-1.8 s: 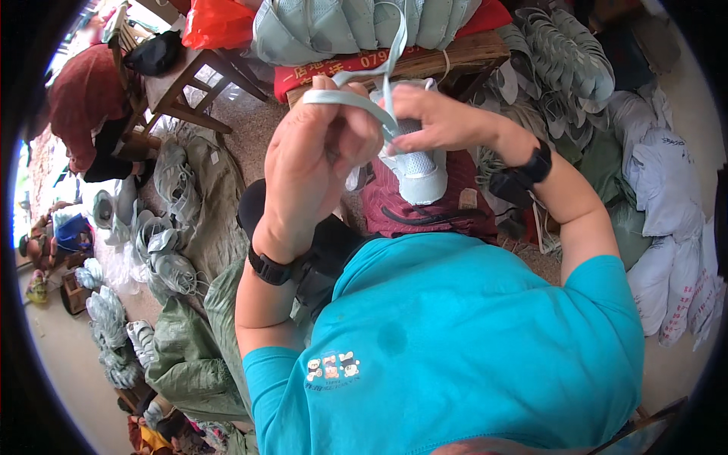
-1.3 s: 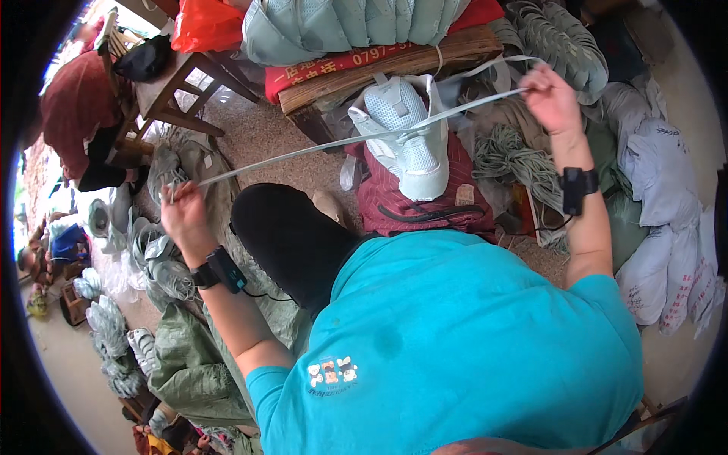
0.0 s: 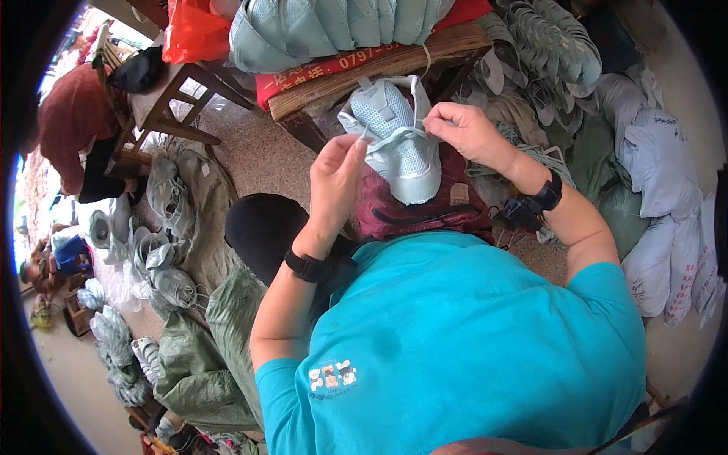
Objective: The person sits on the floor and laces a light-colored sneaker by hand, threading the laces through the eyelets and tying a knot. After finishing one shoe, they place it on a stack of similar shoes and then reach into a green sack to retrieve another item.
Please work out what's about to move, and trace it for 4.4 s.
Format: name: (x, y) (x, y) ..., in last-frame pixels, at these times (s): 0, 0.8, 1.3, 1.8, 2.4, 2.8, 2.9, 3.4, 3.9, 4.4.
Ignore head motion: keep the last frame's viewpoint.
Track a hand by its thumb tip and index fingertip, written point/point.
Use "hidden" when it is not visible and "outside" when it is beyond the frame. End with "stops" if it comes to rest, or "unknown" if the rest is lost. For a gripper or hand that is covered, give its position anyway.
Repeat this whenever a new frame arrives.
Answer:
light blue sneaker upper: (397, 141) (394, 144) (396, 143) (399, 142) (395, 147) (394, 166) (394, 166) (394, 166) (394, 166) (393, 146)
light blue shoelace: (398, 135) (397, 138) (401, 135) (401, 137) (394, 140) (381, 153) (388, 149) (390, 133) (382, 129) (390, 131)
left hand: (361, 144)/(370, 144) (373, 155)/(375, 167) (376, 144)/(374, 160) (371, 148)/(368, 128) (374, 125)/(374, 130) (334, 78)/(351, 75) (323, 97)/(342, 90) (266, 133)/(283, 128) (334, 148)/(323, 133) (373, 146)/(365, 142)
right hand: (429, 124)/(431, 132) (418, 131)/(424, 123) (428, 129)/(418, 111) (413, 125)/(424, 109) (389, 113)/(395, 109) (355, 118)/(364, 135) (349, 106)/(356, 126) outside (409, 134)/(409, 116) (406, 120)/(427, 121)

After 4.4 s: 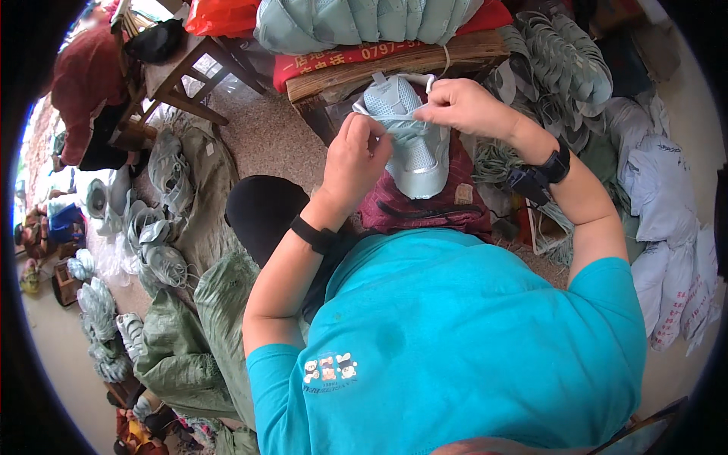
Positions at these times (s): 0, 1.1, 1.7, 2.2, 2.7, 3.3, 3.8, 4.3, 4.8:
left hand: (384, 139)/(377, 134) (385, 131)/(375, 121) (325, 117)/(339, 130) (196, 143)/(201, 144) (155, 186)/(157, 179) (375, 135)/(377, 138) (376, 132)/(368, 131) (366, 134)/(374, 117) (393, 112)/(386, 122)
right hand: (419, 117)/(440, 120) (438, 82)/(440, 84) (441, 123)/(436, 119) (475, 95)/(472, 101) (555, 86)/(547, 81) (453, 99)/(444, 93) (448, 107)/(449, 106) (445, 113)/(449, 113) (436, 113)/(441, 108)

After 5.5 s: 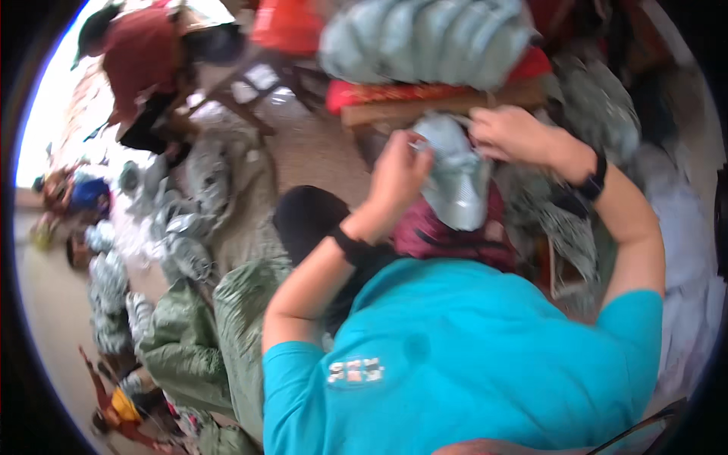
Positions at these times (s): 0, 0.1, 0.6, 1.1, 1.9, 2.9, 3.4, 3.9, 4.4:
light blue sneaker upper: (454, 171) (453, 175) (447, 179) (446, 175) (449, 184) (448, 184) (448, 184) (450, 174) (450, 174)
light blue shoelace: (454, 163) (453, 165) (443, 170) (446, 164) (445, 168) (441, 169) (446, 169) (437, 176) (448, 176)
left hand: (427, 153)/(418, 141) (428, 152)/(418, 143) (409, 141)/(412, 145) (419, 154)/(418, 154) (428, 169)/(424, 158) (431, 172)/(424, 159) (433, 167)/(426, 160) (380, 155)/(390, 159) (426, 169)/(421, 171)
right hand: (486, 153)/(486, 142) (487, 158)/(489, 146) (464, 167)/(468, 164) (462, 141)/(462, 136) (454, 156)/(450, 148) (453, 159)/(446, 146) (449, 151)/(441, 145) (367, 144)/(365, 139) (363, 288)/(363, 283)

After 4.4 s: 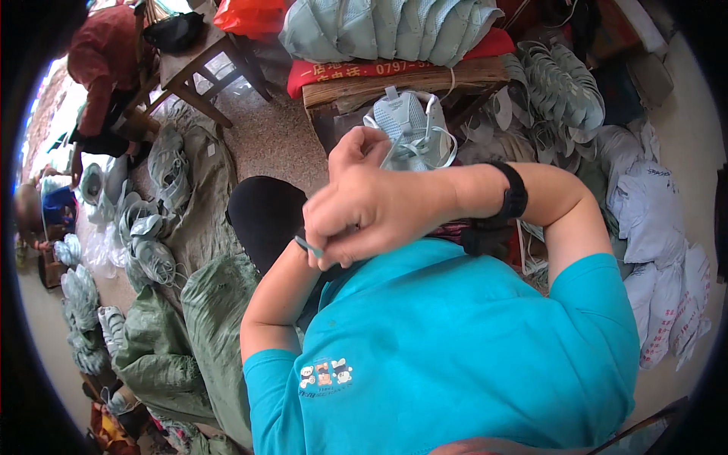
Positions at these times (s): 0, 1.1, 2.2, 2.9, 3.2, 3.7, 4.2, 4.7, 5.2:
light blue sneaker upper: (412, 136) (412, 136) (409, 153) (418, 154) (416, 154) stops
left hand: (389, 144)/(385, 147) (385, 138)/(373, 134) (369, 140)/(365, 135) (408, 153)/(402, 138) (395, 157)/(392, 147) (381, 143)/(373, 135) (381, 166)/(382, 156) (299, 146)/(301, 136) (249, 124)/(254, 109)
right hand: (331, 264)/(331, 259) (440, 99)/(447, 105) (422, 138)/(427, 131) (427, 122)/(427, 114) (453, 99)/(456, 94) (432, 112)/(432, 103) (419, 119)/(424, 114) (436, 113)/(438, 123) (465, 119)/(464, 117)

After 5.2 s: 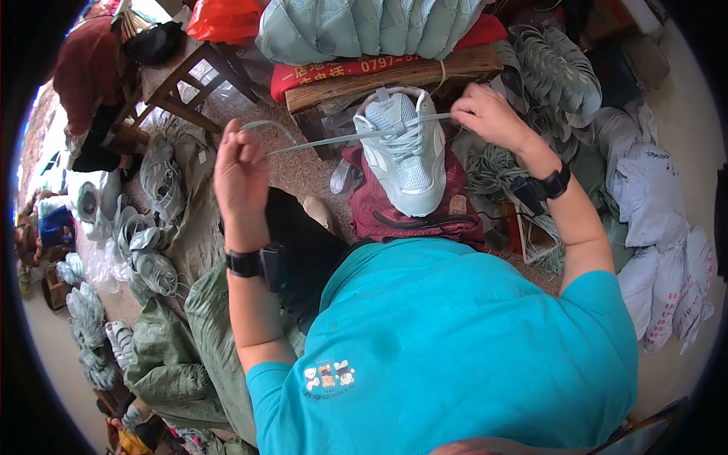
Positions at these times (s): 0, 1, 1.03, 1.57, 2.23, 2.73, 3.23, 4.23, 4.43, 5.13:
left hand: (232, 136)/(236, 120) (366, 141)/(368, 145) (366, 141)/(368, 145) (365, 144)/(363, 150) (358, 140)/(371, 121) (376, 125)/(370, 130) (377, 59)/(386, 67) (330, 126)/(342, 130) (352, 138)/(357, 143) (355, 130)/(353, 137)
right hand: (458, 112)/(457, 110) (441, 111)/(434, 117) (440, 111)/(434, 118) (429, 118)/(440, 122) (434, 116)/(423, 102) (408, 110)/(419, 114) (391, 115)/(391, 116) (439, 101)/(437, 97) (435, 108)/(438, 106) (424, 104)/(435, 110)

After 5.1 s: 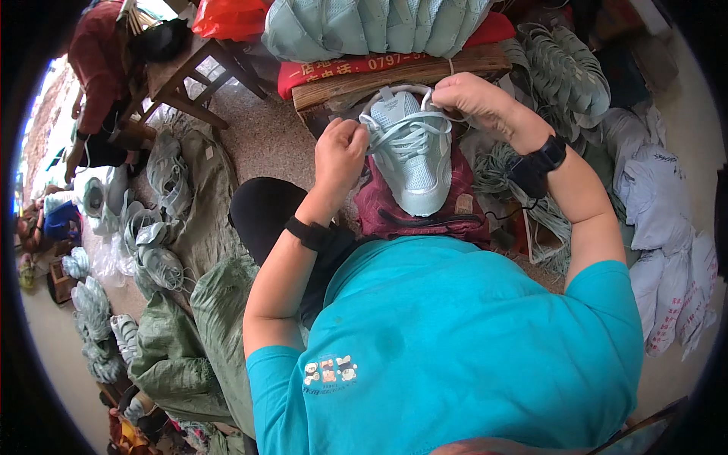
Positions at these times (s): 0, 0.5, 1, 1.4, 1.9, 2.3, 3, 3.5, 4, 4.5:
light blue sneaker upper: (409, 150) (410, 151) (410, 150) (410, 149) (412, 150) (412, 166) (412, 166) (412, 166) hidden hidden
light blue shoelace: (406, 132) (407, 133) (406, 135) (405, 134) (411, 133) (395, 142) hidden hidden hidden hidden
light blue sneaker upper: hidden hidden hidden hidden hidden hidden (332, 181) (371, 126) (418, 152) (419, 146)
left hand: (362, 128)/(359, 135) (367, 126)/(367, 137) (360, 135)/(365, 121) (373, 123)/(365, 121) (361, 155)/(364, 161) (363, 180)/(351, 173) (377, 209)/(374, 200) (350, 193)/(341, 170) (408, 130)/(367, 87) (408, 116)/(384, 87)
right hand: (431, 102)/(441, 108) (437, 100)/(447, 108) (428, 105)/(424, 85) (428, 104)/(433, 102) (424, 89)/(426, 100) (402, 121)/(410, 117) (310, 174)/(334, 176) (418, 125)/(395, 126) (461, 128)/(456, 119) (420, 87)/(414, 76)

